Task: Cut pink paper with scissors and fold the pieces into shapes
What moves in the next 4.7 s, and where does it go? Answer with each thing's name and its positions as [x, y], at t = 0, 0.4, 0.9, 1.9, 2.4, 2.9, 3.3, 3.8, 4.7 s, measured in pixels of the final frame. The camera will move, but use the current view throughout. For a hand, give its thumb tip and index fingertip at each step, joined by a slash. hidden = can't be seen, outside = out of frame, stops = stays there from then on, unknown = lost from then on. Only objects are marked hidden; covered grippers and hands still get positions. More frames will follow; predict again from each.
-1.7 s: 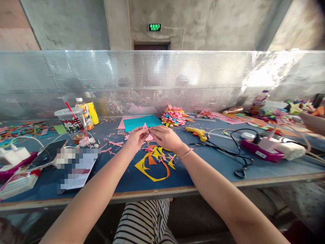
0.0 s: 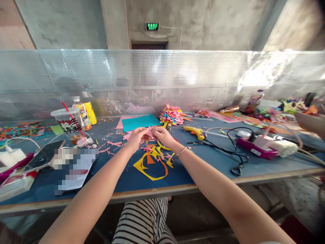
right hand: [152, 132]/[156, 137] [151, 128]/[154, 136] [151, 131]/[153, 136] [149, 133]/[150, 133] [149, 134]/[150, 134] [150, 134]/[151, 133] [150, 134]/[151, 133] [153, 132]/[153, 132] [148, 133]/[152, 135]

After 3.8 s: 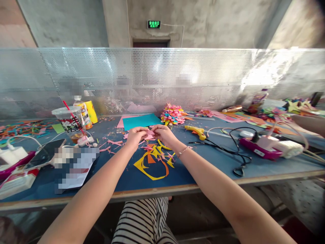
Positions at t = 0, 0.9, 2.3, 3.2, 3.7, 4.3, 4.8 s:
small folded pink paper piece: [149, 131] [149, 132] [149, 132] [150, 132] [149, 133] [149, 133] [137, 134]
left hand: [149, 131]/[148, 130] [149, 131]/[147, 129] [152, 131]/[149, 130] [151, 131]/[149, 130] [151, 132]/[148, 131] [151, 133]/[149, 133] [139, 137]/[138, 134]
right hand: [154, 131]/[154, 131] [149, 132]/[153, 134] [151, 130]/[152, 134] [150, 131]/[153, 134] [151, 131]/[155, 137] [150, 132]/[153, 138] [154, 131]/[155, 135]

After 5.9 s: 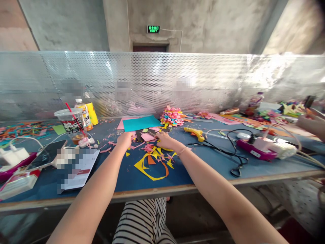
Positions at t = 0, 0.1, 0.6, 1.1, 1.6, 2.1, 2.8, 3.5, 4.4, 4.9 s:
scissors with yellow and red handles: [158, 137] [158, 137] [160, 138] [169, 138] stops
left hand: [130, 139]/[133, 138] [130, 138]/[134, 136] [145, 143]/[147, 141] [144, 134]/[145, 132] [143, 129]/[143, 130] [141, 127]/[141, 128] [144, 127]/[145, 128] stops
right hand: [158, 143]/[155, 138] [158, 143]/[155, 138] [158, 139]/[157, 135] [153, 132]/[152, 127] [152, 134]/[150, 132] [152, 136]/[142, 131] [149, 133]/[147, 132] [147, 133]/[149, 136] stops

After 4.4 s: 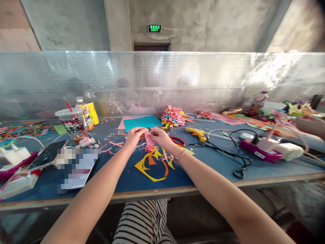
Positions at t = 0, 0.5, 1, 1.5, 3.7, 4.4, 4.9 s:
pink paper square: [149, 138] [149, 138] [151, 138] [151, 138] [139, 126] [136, 126] [137, 122]
scissors with yellow and red handles: [170, 138] [170, 138] [170, 138] [170, 138] [164, 136] [160, 135] [157, 134]
left hand: [147, 129]/[146, 129] [147, 129]/[147, 130] [149, 131]/[149, 131] [150, 132]/[148, 132] [140, 129]/[138, 128] [135, 123]/[136, 127] [140, 125]/[138, 128]
right hand: [147, 134]/[149, 137] [147, 135]/[149, 137] [148, 133]/[150, 137] [150, 133]/[150, 137] [165, 141]/[169, 136] unknown

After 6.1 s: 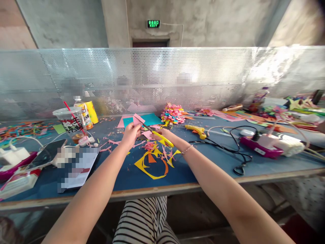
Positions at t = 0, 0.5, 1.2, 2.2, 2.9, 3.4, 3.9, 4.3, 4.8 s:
pink paper square: [138, 121] [139, 122] [139, 122] [140, 123] [142, 124] [143, 126] [143, 127] [142, 129] [147, 132]
scissors with yellow and red handles: [154, 133] [154, 132] [153, 133] [153, 133] [153, 132] [152, 132] [152, 132] [157, 129] [165, 133]
left hand: [142, 124]/[140, 126] [142, 124]/[140, 127] [140, 124]/[139, 127] [140, 124]/[140, 128] [143, 125]/[142, 128] [144, 127]/[144, 129] [144, 127]/[145, 130] [143, 127]/[143, 129] [149, 133]/[151, 136]

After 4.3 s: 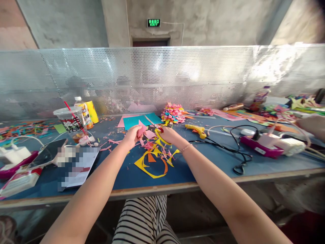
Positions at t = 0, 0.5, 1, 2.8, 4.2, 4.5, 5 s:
pink paper square: [142, 128] [147, 132] [150, 131] [140, 131] stops
scissors with yellow and red handles: [157, 129] [165, 132] hidden [162, 134] hidden [151, 132] [152, 132]
left hand: [142, 127]/[143, 129] [148, 133]/[151, 136] [141, 131]/[143, 133] [142, 125]/[141, 126] [140, 124]/[138, 125] stops
right hand: [156, 133]/[160, 136] [151, 132]/[152, 134] [155, 128]/[157, 130] [167, 139]/[168, 139] unknown

